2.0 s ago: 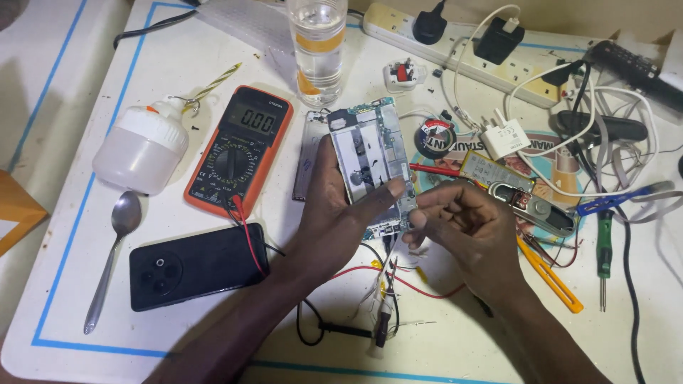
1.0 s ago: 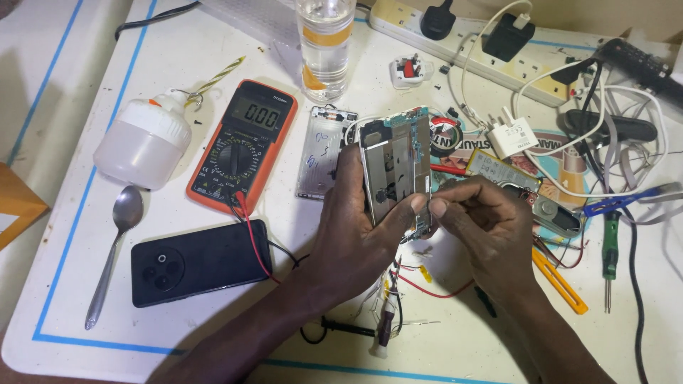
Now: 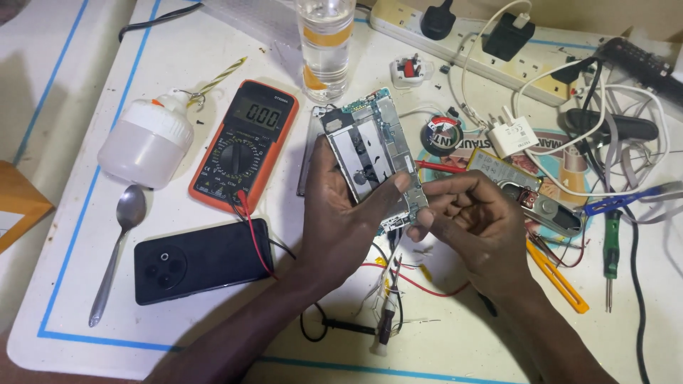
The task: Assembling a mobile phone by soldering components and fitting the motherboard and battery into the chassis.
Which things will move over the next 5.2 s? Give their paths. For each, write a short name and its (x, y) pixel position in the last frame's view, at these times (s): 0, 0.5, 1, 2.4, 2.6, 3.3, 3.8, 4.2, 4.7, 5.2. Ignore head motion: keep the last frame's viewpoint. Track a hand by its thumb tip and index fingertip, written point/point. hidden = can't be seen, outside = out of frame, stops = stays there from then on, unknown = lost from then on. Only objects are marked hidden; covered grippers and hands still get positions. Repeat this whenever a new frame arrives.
opened white smartphone chassis: (374, 163) (423, 197) (447, 227) (433, 192) (433, 194) (384, 187) (399, 197) (398, 198) (365, 173) (380, 174)
left hand: (404, 177)/(369, 134) (392, 160)/(397, 157) (433, 208)/(433, 218) (421, 191)/(404, 167) (429, 202)/(407, 174) (388, 170)/(422, 157) (366, 141)/(463, 173) (366, 144)/(446, 180) (331, 124)/(419, 137) (385, 153)/(384, 146)
right hand: (422, 218)/(426, 194) (487, 175)/(491, 164) (491, 171)/(482, 154) (440, 200)/(459, 208) (441, 203)/(465, 210) (451, 210)/(440, 196) (485, 189)/(490, 196) (416, 235)/(427, 175) (374, 285)/(368, 262) (403, 225)/(406, 216)

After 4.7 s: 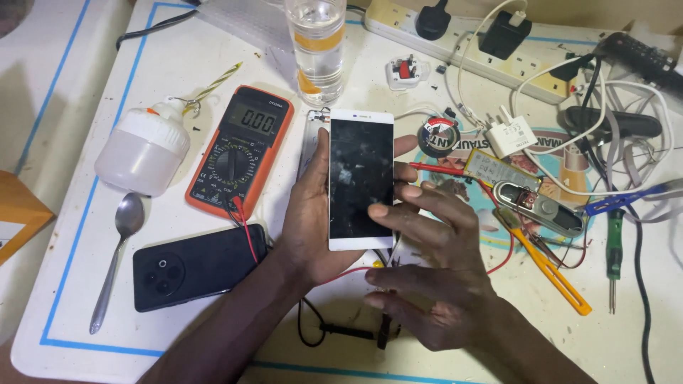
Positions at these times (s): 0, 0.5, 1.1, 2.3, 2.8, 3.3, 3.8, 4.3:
opened white smartphone chassis: (361, 179) (376, 180) (427, 181) (322, 143) (269, 122) (296, 142) (290, 147) (307, 148)
white charging cable: (411, 112) (411, 112) (411, 112) (411, 112) (411, 112) (411, 112) (339, 168) (338, 145)
left hand: (324, 131)/(415, 142) (379, 159)/(379, 151) (406, 186)/(416, 186) (302, 115)/(318, 95) (251, 87)/(271, 92) (303, 128)/(288, 101) (310, 165)/(271, 109) (320, 174)/(283, 120)
right hand: (369, 294)/(363, 270) (400, 231)/(404, 221) (453, 201)/(457, 203) (415, 225)/(412, 221) (441, 206)/(448, 209) (398, 213)/(389, 202) (353, 173)/(353, 166) (359, 157)/(347, 151)

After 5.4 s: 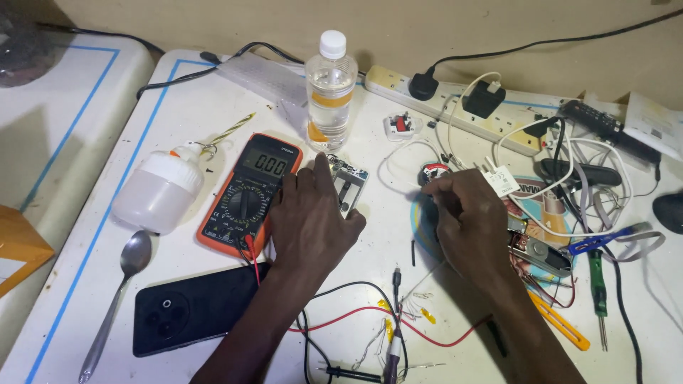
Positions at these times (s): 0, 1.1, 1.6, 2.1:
opened white smartphone chassis: (341, 190) (363, 161) (365, 127) (372, 121)
white charging cable: (393, 189) (429, 187) (429, 186) (417, 180)
left hand: (353, 216)/(320, 159) (379, 172)/(350, 151) (390, 131)/(357, 125) (356, 213)/(346, 233)
right hand: (441, 197)/(425, 192) (479, 220)/(468, 199) (481, 220)/(467, 200) (517, 177)/(519, 169)

